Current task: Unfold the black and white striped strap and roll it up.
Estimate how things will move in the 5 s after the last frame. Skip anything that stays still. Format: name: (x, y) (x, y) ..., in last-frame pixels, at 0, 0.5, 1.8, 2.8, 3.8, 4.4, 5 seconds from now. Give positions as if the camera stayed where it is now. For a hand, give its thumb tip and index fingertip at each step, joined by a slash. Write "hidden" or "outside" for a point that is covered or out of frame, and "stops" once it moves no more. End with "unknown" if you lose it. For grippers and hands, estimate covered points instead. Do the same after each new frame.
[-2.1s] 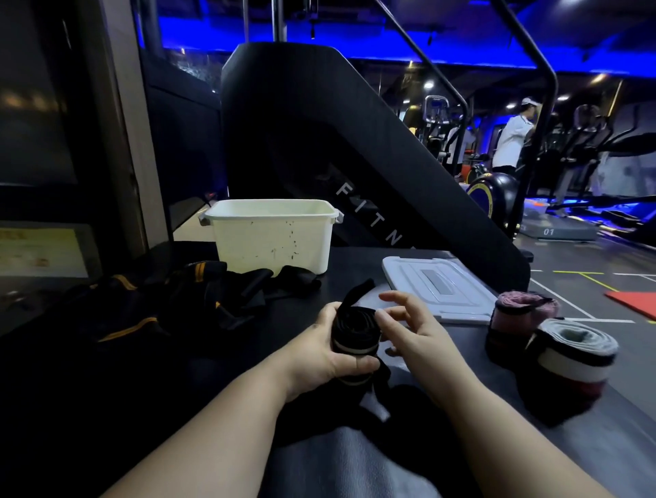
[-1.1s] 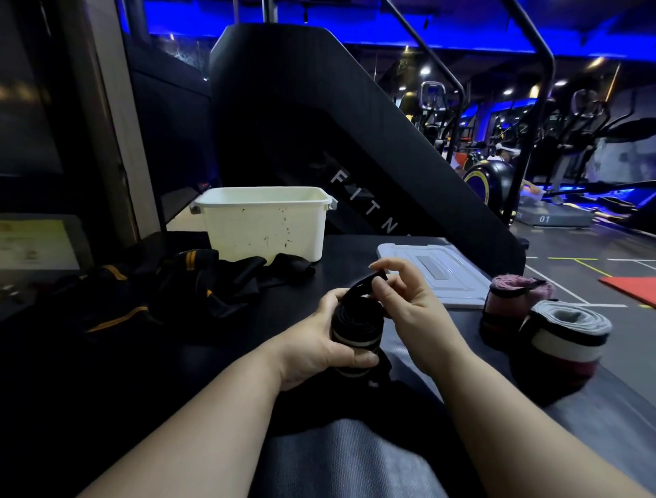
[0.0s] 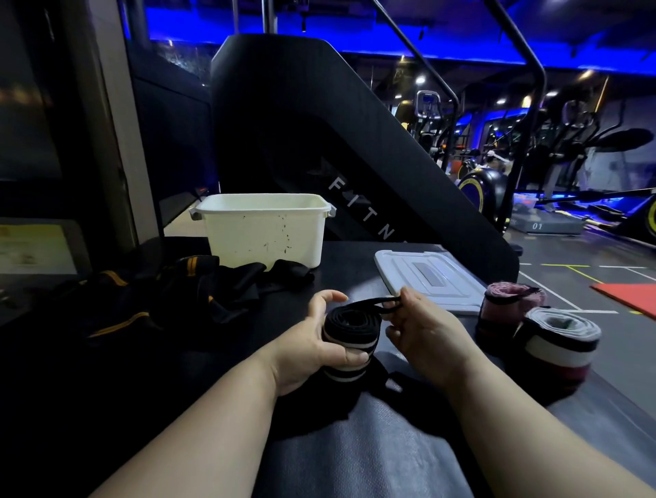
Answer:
left hand: (363, 362)/(351, 301) (363, 359)/(350, 301) (362, 374)/(355, 318) (355, 340)/(343, 311) (347, 330)/(341, 304) (348, 321)/(332, 299) (349, 327)/(333, 299)
right hand: (402, 289)/(394, 302) (374, 292)/(385, 328) (365, 348)/(373, 339) (362, 338)/(367, 333) (361, 331)/(372, 330) (357, 339)/(362, 327) (363, 318)/(369, 331)

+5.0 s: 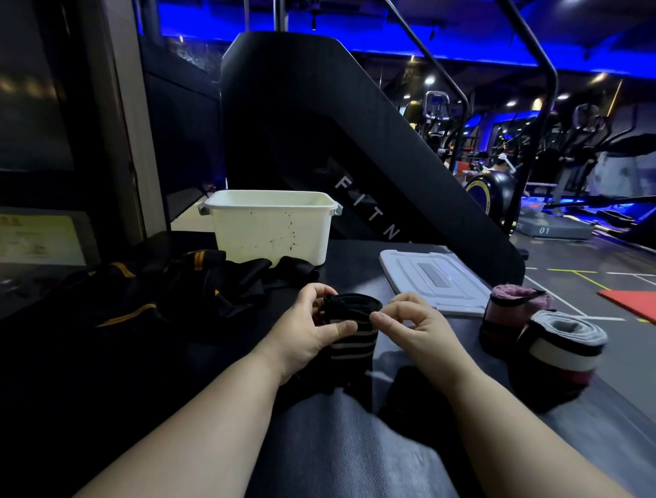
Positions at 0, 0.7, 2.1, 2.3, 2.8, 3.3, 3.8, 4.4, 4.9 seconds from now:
black and white striped strap: (351, 332) (350, 328) (359, 309) (372, 319) (365, 327) (360, 333) (363, 337) stops
left hand: (353, 325)/(339, 296) (350, 323)/(342, 293) (336, 290)/(349, 288) (350, 299)/(349, 304) (359, 305)/(360, 288) (355, 290)/(354, 284) (335, 291)/(343, 291) (332, 309)/(346, 305) (343, 328)/(345, 327)
right hand: (368, 316)/(374, 329) (385, 314)/(377, 313) (380, 304)/(374, 297) (376, 324)/(386, 305) (380, 340)/(377, 291) (358, 351)/(362, 310) (353, 357)/(362, 301) (357, 366)/(361, 312) (370, 361)/(363, 305)

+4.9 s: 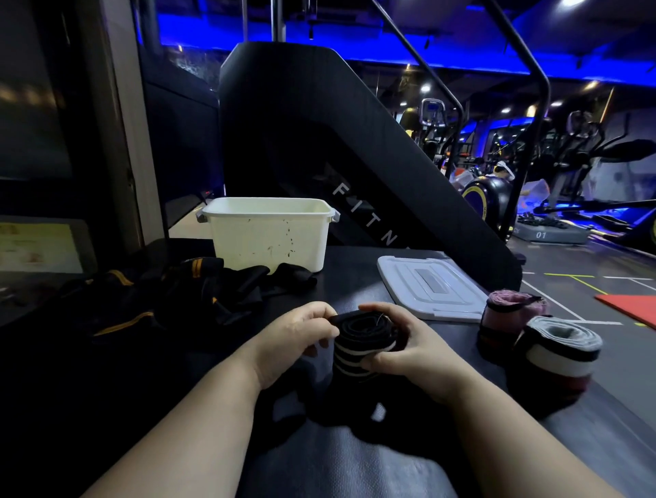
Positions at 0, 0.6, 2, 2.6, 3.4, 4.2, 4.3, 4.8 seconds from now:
left hand: (340, 335)/(342, 333) (345, 336)/(336, 325) (345, 330)/(330, 330) (348, 328)/(339, 322) (353, 342)/(345, 325) (356, 334)/(347, 336) (359, 340)/(351, 335) (364, 342)/(355, 329)
right hand: (367, 368)/(360, 311) (368, 359)/(366, 320) (358, 334)/(353, 312) (366, 341)/(363, 296) (369, 364)/(357, 310) (358, 356)/(364, 323) (359, 352)/(366, 321) (369, 362)/(355, 316)

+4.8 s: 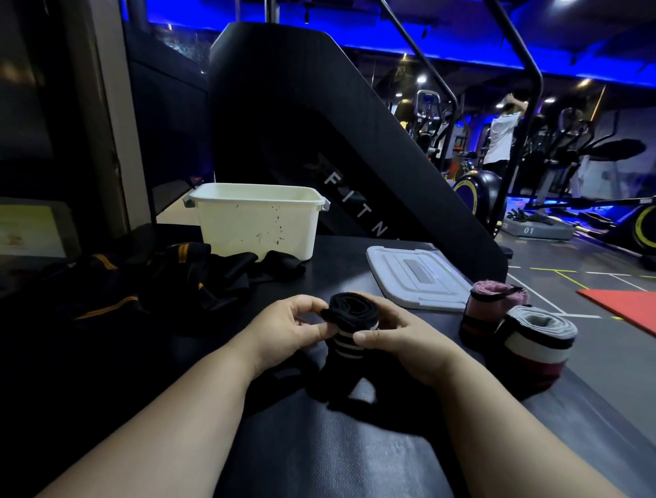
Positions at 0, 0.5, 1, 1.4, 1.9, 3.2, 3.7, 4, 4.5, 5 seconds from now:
black and white striped strap: (352, 325) (352, 328) (355, 323) (352, 323) (351, 327) (496, 408) (609, 408) (608, 397) (614, 396) (637, 415)
left hand: (349, 328)/(341, 315) (349, 339)/(337, 317) (336, 332)/(324, 320) (330, 307)/(328, 311) (342, 343)/(348, 298) (473, 429)/(453, 367) (581, 433)/(552, 380) (581, 419)/(556, 382) (587, 418)/(546, 376) (474, 411)/(446, 374)
right hand: (353, 348)/(341, 304) (356, 355)/(351, 310) (348, 341)/(360, 305) (339, 344)/(363, 299) (353, 355)/(353, 312) (484, 437)/(498, 383) (593, 433)/(605, 384) (593, 417)/(602, 369) (614, 408)/(631, 378) (509, 386)/(519, 406)

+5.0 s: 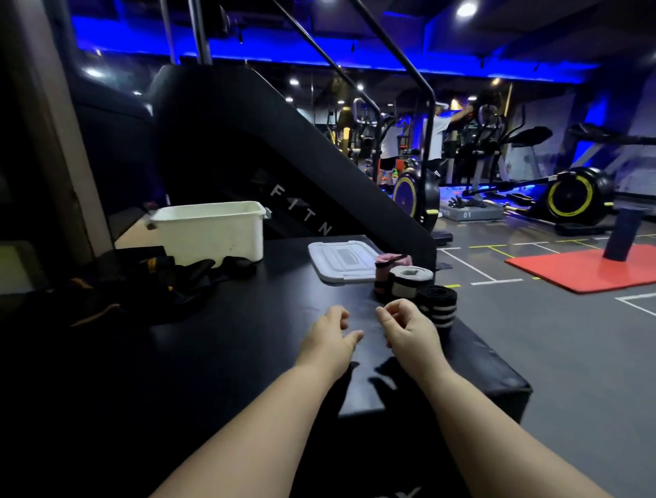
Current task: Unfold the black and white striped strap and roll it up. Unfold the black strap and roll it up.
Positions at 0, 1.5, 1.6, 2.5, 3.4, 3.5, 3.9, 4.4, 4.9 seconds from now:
black strap with orange stripes: (127, 299) (144, 282) (150, 283) (166, 298) (152, 319) (154, 319) (160, 319) (163, 332) (171, 362)
left hand: (359, 329)/(345, 313) (146, 273)/(150, 271) (156, 272)/(161, 271) (167, 276)/(157, 266) (197, 297)/(196, 298) (198, 304)/(196, 301) (201, 317)/(197, 306) (194, 324)/(196, 308) (179, 351)/(199, 332)
right hand: (376, 310)/(381, 319) (188, 276)/(195, 274) (191, 270)/(192, 275) (210, 288)/(217, 281) (209, 303)/(222, 297) (218, 309)/(221, 294) (201, 291)/(212, 296) (233, 303)/(224, 303) (256, 338)/(258, 331)

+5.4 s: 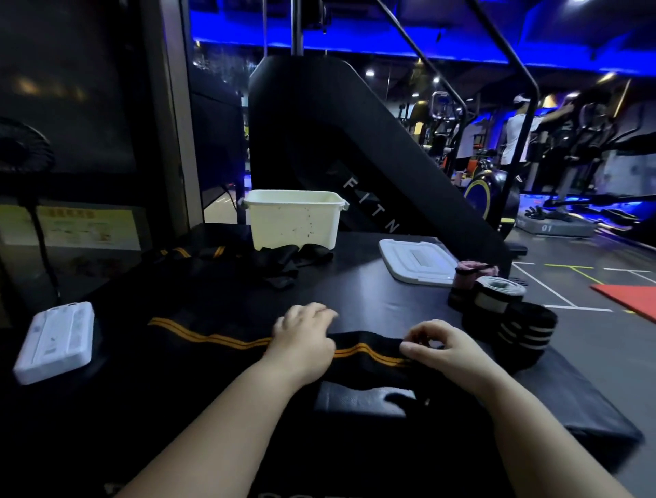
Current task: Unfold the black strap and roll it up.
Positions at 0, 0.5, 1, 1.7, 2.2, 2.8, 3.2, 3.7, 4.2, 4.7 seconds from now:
black strap with orange stripes: (287, 345) (294, 350) (296, 349) (295, 351) (297, 350) (295, 350) (294, 346) (306, 353) (310, 355) (300, 355)
left hand: (326, 330)/(336, 303) (386, 359)/(380, 333) (415, 363)/(416, 338) (420, 370)/(418, 340) (421, 370)/(418, 341) (420, 367)/(418, 340) (346, 344)/(346, 330) (329, 351)/(321, 327) (311, 352)/(308, 326) (270, 350)/(273, 328)
right hand: (398, 350)/(403, 350) (426, 360)/(432, 341) (434, 357)/(442, 360) (440, 357)/(446, 366) (476, 358)/(485, 374) (465, 374)/(445, 342) (415, 363)/(399, 352) (355, 360)/(360, 336) (336, 340)/(333, 316) (310, 355)/(289, 325)

